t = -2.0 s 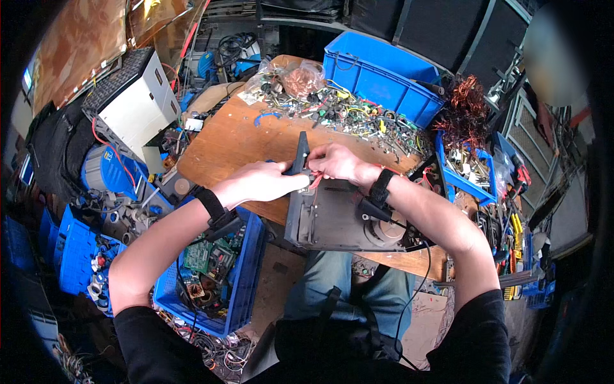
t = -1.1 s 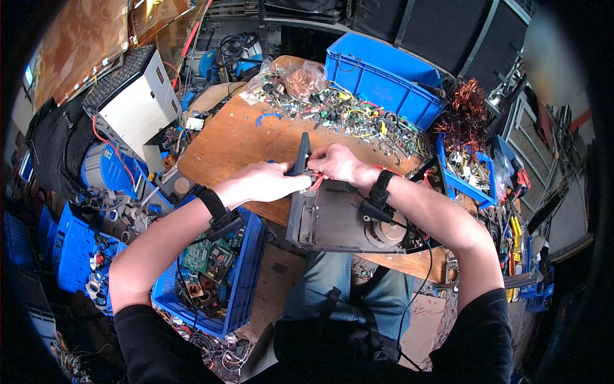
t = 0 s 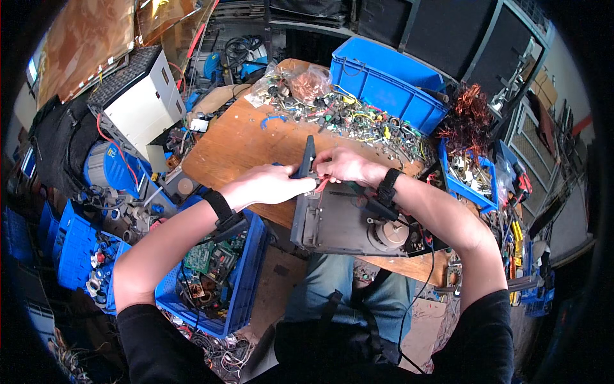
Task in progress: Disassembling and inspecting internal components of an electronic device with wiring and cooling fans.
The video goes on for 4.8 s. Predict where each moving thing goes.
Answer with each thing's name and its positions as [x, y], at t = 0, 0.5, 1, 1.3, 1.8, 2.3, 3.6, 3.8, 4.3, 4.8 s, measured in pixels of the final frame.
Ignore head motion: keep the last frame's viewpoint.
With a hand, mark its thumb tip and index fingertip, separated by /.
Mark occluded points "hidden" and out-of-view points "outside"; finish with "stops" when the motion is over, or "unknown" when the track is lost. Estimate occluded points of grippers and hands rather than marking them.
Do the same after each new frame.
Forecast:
green-handled screwdriver: hidden [372, 148] [391, 124] [403, 108] [376, 273] [372, 276] [381, 267] [381, 258] [373, 266] [358, 246]
left hand: [313, 184]/[302, 171] [309, 185]/[298, 175] [299, 170]/[285, 165] [276, 182]/[274, 170] [356, 301]/[360, 274] [317, 288]/[317, 270] [298, 208]/[276, 169] [302, 206]/[281, 170] [302, 202]/[286, 175] [302, 204]/[284, 179]
right hand: [317, 170]/[315, 174] [328, 120]/[332, 128] [386, 96]/[387, 92] [361, 84]/[364, 81] [394, 261]/[400, 243] [376, 274]/[382, 261] [349, 279]/[362, 259] [374, 278]/[389, 262] [381, 291]/[385, 259] [376, 260]/[375, 244]

